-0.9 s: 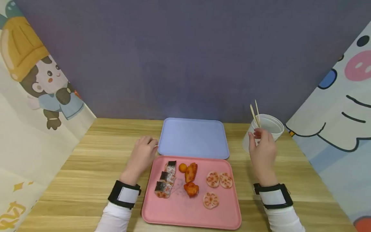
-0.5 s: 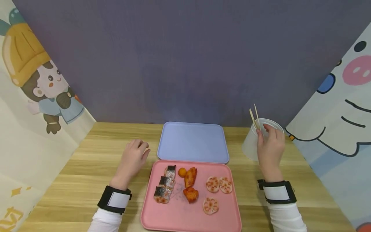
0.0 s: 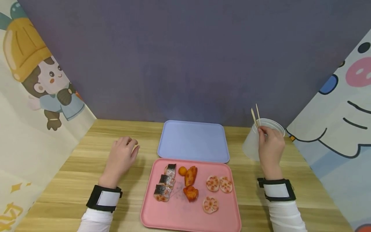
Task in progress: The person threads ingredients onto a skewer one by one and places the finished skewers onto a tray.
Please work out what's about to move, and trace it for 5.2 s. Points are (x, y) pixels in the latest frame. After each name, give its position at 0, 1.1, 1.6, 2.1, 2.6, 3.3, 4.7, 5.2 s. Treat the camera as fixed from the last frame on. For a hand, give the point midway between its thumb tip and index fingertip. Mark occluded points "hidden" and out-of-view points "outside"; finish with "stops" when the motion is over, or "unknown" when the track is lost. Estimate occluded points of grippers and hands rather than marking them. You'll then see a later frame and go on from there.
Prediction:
thin bamboo skewer: hidden hidden (272, 126) (280, 131) (252, 134) (231, 139) (216, 145) (211, 142)
left hand: (138, 147) (141, 142) (144, 137) (158, 134) (172, 134) (191, 137) (209, 152) (210, 151)
right hand: (264, 128) (271, 125) (282, 121) (295, 125) (270, 128) (247, 132) (227, 141) (226, 137)

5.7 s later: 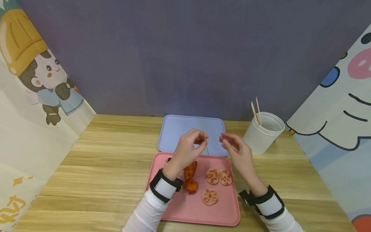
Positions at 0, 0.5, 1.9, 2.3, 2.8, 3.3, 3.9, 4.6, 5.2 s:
thin bamboo skewer: (207, 144) (206, 137) (207, 134) (216, 133) (229, 131) (239, 129) (238, 129) (237, 130) (232, 128)
lotus root slice: (213, 177) (213, 177) (213, 177) (213, 177) (213, 177) (213, 177) (214, 178) (213, 177) (205, 155)
left hand: (209, 142) (211, 140) (214, 141) (215, 151) (216, 170) (216, 179) (215, 181) (216, 180) (208, 157)
right hand: (225, 138) (224, 146) (229, 153) (238, 151) (249, 150) (259, 149) (259, 149) (258, 150) (256, 146)

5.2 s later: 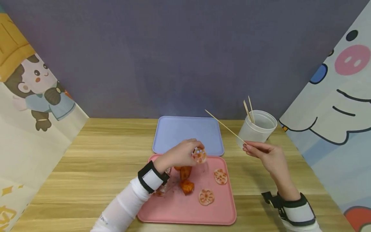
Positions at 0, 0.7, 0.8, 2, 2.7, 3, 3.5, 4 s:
thin bamboo skewer: (225, 127) (217, 127) (215, 127) (196, 130) stops
lotus root slice: (199, 155) (183, 138) (181, 136) (160, 115) (162, 115) (164, 115) (167, 117) (169, 119)
left hand: (203, 157) (187, 139) (184, 137) (159, 115) (161, 114) (162, 114) (165, 115) (169, 118)
right hand: (249, 145) (242, 142) (240, 141) (225, 143) (226, 145) stops

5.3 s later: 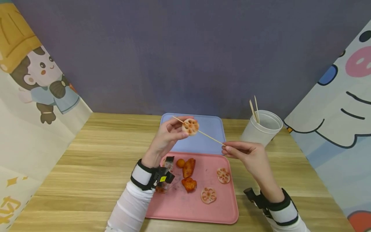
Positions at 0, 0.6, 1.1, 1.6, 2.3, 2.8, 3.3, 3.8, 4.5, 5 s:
thin bamboo skewer: (199, 131) (199, 133) (196, 135) (194, 135) (194, 135) (200, 132) (220, 127) (231, 125) (243, 126) (246, 127)
lotus root slice: (190, 127) (191, 130) (201, 138) (209, 145) (210, 145) (217, 143) (236, 139) (247, 137) (259, 138) (262, 139)
left hand: (190, 126) (193, 130) (203, 138) (211, 146) (211, 145) (215, 143) (227, 152) (230, 168) (226, 178) (227, 178)
right hand: (229, 146) (229, 147) (226, 150) (222, 152) (222, 152) (230, 149) (248, 145) (258, 142) (269, 144) (273, 145)

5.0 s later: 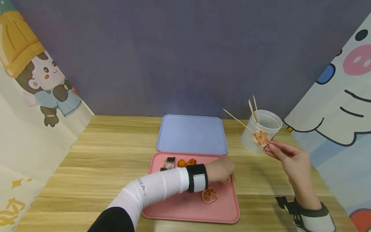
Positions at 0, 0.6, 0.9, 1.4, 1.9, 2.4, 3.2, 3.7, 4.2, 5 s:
thin bamboo skewer: (245, 126) (244, 127) (243, 127) (233, 123) (225, 119) (218, 117) (208, 117) (200, 119) (196, 123) (196, 124)
lotus root slice: (261, 138) (260, 138) (258, 138) (249, 134) (240, 129) (233, 127) (224, 127) (217, 128) (215, 132) (216, 133)
lotus root slice: (228, 179) (228, 179) (228, 179) (229, 170) (216, 153) (200, 140) (178, 120) (167, 111) (162, 108) (163, 108)
left hand: (228, 177) (228, 177) (228, 178) (230, 172) (220, 155) (205, 141) (179, 120) (167, 110) (161, 106) (163, 106)
right hand: (272, 144) (270, 144) (268, 144) (259, 139) (253, 134) (245, 132) (235, 131) (228, 132) (227, 137) (227, 137)

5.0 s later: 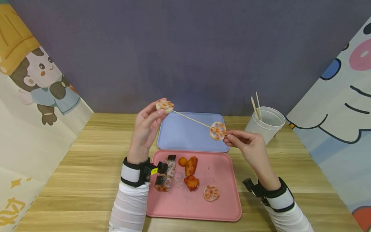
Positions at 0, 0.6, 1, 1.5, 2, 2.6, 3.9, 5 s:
lotus root slice: (165, 106) (165, 107) (165, 107) (168, 109) (173, 111) (177, 113) (181, 117) (186, 121)
left hand: (164, 104) (164, 105) (164, 104) (168, 108) (173, 110) (177, 112) (180, 115) (187, 121)

